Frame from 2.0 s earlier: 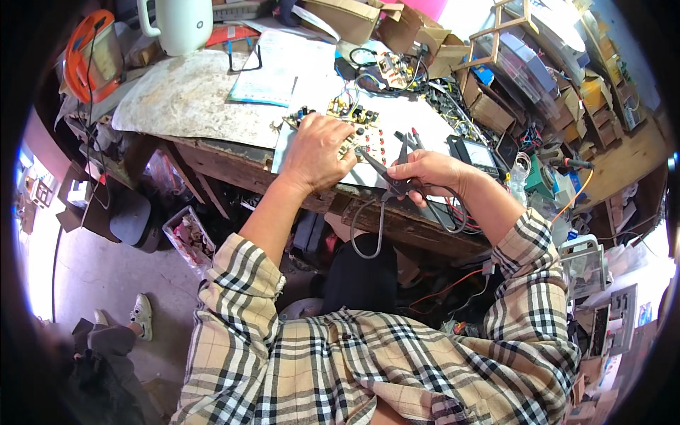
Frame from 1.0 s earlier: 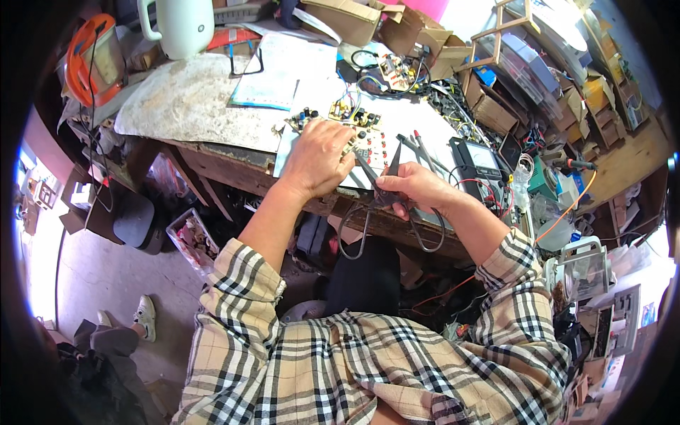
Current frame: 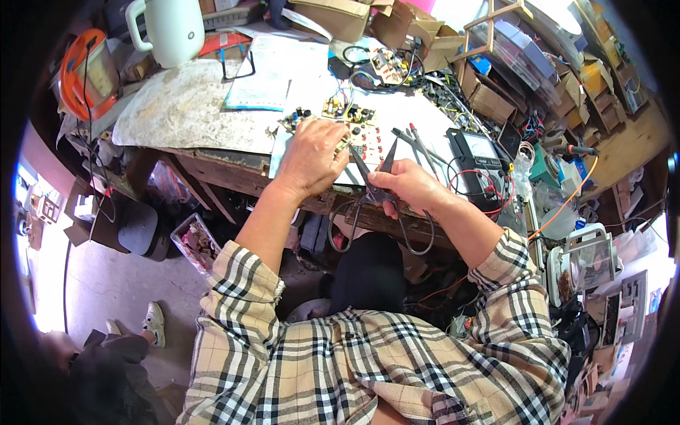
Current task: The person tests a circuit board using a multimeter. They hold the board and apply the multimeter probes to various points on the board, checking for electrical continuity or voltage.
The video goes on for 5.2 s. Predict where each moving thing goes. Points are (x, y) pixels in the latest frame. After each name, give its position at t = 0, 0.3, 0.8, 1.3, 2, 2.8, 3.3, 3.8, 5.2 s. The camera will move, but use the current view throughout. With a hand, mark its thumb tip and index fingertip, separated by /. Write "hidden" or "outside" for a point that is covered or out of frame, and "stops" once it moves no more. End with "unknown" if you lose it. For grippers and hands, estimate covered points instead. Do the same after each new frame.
large metal scissors: (377, 192) (374, 190) (373, 191) (371, 187) (403, 139) (402, 100) (411, 103) (425, 108) (425, 108)
long circuit board with green underside: (319, 135) (318, 134) (324, 142) (320, 143) (305, 137) (288, 117) (286, 124) (310, 158) (320, 198)
left hand: (345, 150)/(344, 129) (343, 151)/(343, 129) (329, 155)/(335, 131) (328, 156)/(334, 131) (315, 143)/(318, 111) (293, 131)/(275, 94) (292, 126)/(279, 92) (342, 177)/(337, 140) (312, 226)/(328, 177)
right hand: (369, 177)/(376, 192) (366, 176)/(373, 193) (362, 178)/(369, 195) (358, 172)/(363, 190) (397, 122)/(398, 138) (420, 103)/(419, 103) (391, 99)/(388, 92) (336, 179)/(331, 175) (343, 189)/(327, 189)

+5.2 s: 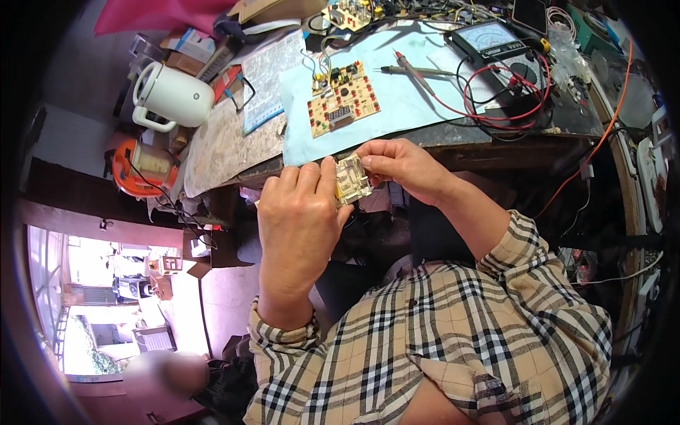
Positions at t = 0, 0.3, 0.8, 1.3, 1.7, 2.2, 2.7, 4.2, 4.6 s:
long circuit board with green underside: (340, 183) (340, 183) (339, 185) (336, 181) (341, 179) (312, 174) (321, 168) (328, 116) (323, 108)
pair of red and black multimeter probes: (414, 72) (414, 72) (414, 72) (414, 72) (414, 72) (414, 72) (405, 59) (396, 55) (411, 54)
left hand: (342, 212)/(331, 164) (341, 212)/(332, 164) (331, 211)/(328, 168) (336, 207)/(326, 161) (339, 209)/(331, 163) (329, 190)/(297, 159) (300, 145)/(338, 133) (349, 122)/(314, 102) (344, 117)/(307, 100)
right hand: (363, 162)/(351, 166) (362, 162)/(350, 167) (360, 165)/(350, 169) (359, 168)/(345, 163) (360, 170)/(351, 167) (377, 125)/(379, 103) (430, 68)/(431, 63) (386, 61)/(401, 63) (386, 57)/(387, 69)

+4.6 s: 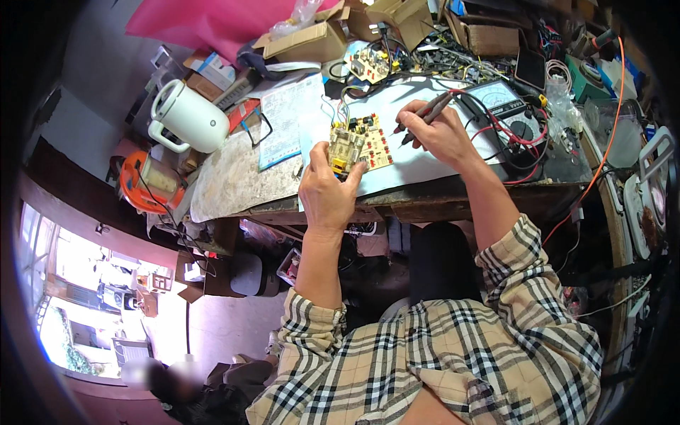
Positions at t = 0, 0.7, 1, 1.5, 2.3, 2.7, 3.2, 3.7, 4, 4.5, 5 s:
long circuit board with green underside: (342, 155) (353, 160) (359, 160) (350, 181) (351, 196) (351, 193) (361, 192) (366, 193) (352, 183) (356, 170) (354, 172)
pair of red and black multimeter probes: (425, 117) (429, 153) (431, 153) (435, 148) (441, 155) (430, 170) (440, 153) (426, 152) (428, 151) (428, 148) (423, 149)
left hand: (361, 165)/(328, 146) (367, 172)/(338, 142) (372, 173)/(346, 141) (353, 168)/(344, 137) (329, 173)/(349, 153) (333, 173)/(346, 153) (356, 182)/(351, 153) (376, 204)/(344, 151) (370, 205)/(328, 147) (372, 189)/(341, 138) (368, 192)/(344, 138)
right hand: (402, 115)/(401, 125) (406, 145)/(396, 144) (407, 145)/(398, 144) (418, 137)/(402, 133) (417, 147)/(404, 140) (402, 167)/(393, 152) (421, 147)/(403, 140) (412, 144)/(394, 141) (412, 141)/(389, 141) (406, 141)/(385, 136) (396, 141)/(376, 138)

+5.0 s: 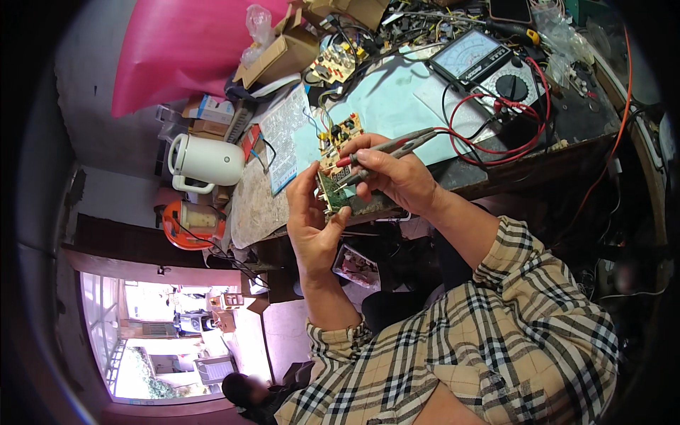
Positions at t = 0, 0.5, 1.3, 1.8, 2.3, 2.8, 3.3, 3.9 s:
pair of red and black multimeter probes: (385, 156) (387, 158) (387, 160) (387, 162) (384, 166) (398, 154) (401, 154) (398, 161)
left hand: (350, 208)/(315, 164) (355, 206)/(316, 165) (357, 209)/(316, 167) (357, 210)/(316, 169) (352, 211)/(314, 171) (353, 211)/(321, 173) (348, 211)/(330, 175) (353, 215)/(334, 175)
right hand: (361, 153)/(345, 153) (362, 154)/(349, 153) (365, 156)/(349, 154) (364, 157)/(350, 155) (362, 161)/(348, 160) (371, 150)/(358, 149) (374, 153)/(365, 154) (372, 163)/(364, 162)

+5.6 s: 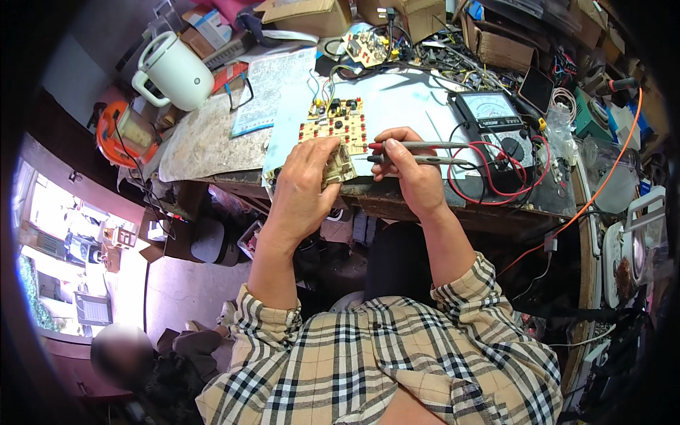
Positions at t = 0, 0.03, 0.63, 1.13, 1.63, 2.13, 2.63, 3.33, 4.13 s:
long circuit board with green underside: (329, 168) (329, 168) (333, 171) (335, 164) (352, 153) (341, 156) stops
pair of red and black multimeter probes: (412, 152) (412, 152) (410, 154) (412, 156) (420, 151) (428, 149) (427, 148) (420, 154) (415, 156)
left hand: (334, 183)/(337, 141) (334, 182)/(336, 141) (337, 188)/(341, 129) (332, 183)/(341, 127) (350, 168)/(361, 118) (339, 179)/(324, 126) (318, 183)/(306, 144) (329, 177)/(310, 144) (330, 182)/(306, 144)
right hand: (390, 141)/(379, 140) (390, 141)/(378, 140) (384, 143)/(373, 142) (379, 143)/(371, 142) (395, 135)/(387, 133) (398, 135)/(392, 137) (401, 135)/(394, 135) (393, 142)/(390, 136) (394, 141)/(383, 138)

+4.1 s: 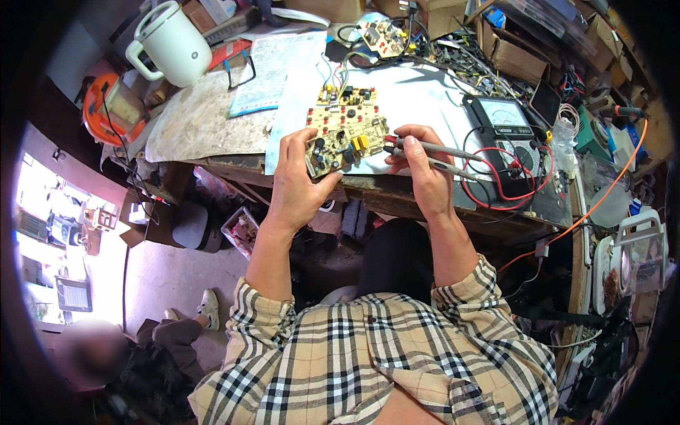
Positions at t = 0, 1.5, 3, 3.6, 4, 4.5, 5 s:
long circuit board with green underside: (347, 147) (345, 99) (350, 110) (346, 109) (347, 110) (342, 112) (337, 148)
left hand: (335, 172)/(314, 131) (316, 103)/(365, 112) (335, 123)/(365, 118) (331, 121)/(364, 116) (330, 121)/(366, 118) (352, 142)/(354, 119) (304, 172)/(308, 128)
right hand: (408, 137)/(397, 133) (405, 146)/(395, 138) (409, 138)/(391, 135) (409, 136)/(390, 135) (408, 139)/(388, 135) (421, 135)/(402, 134) (427, 134)/(409, 133)

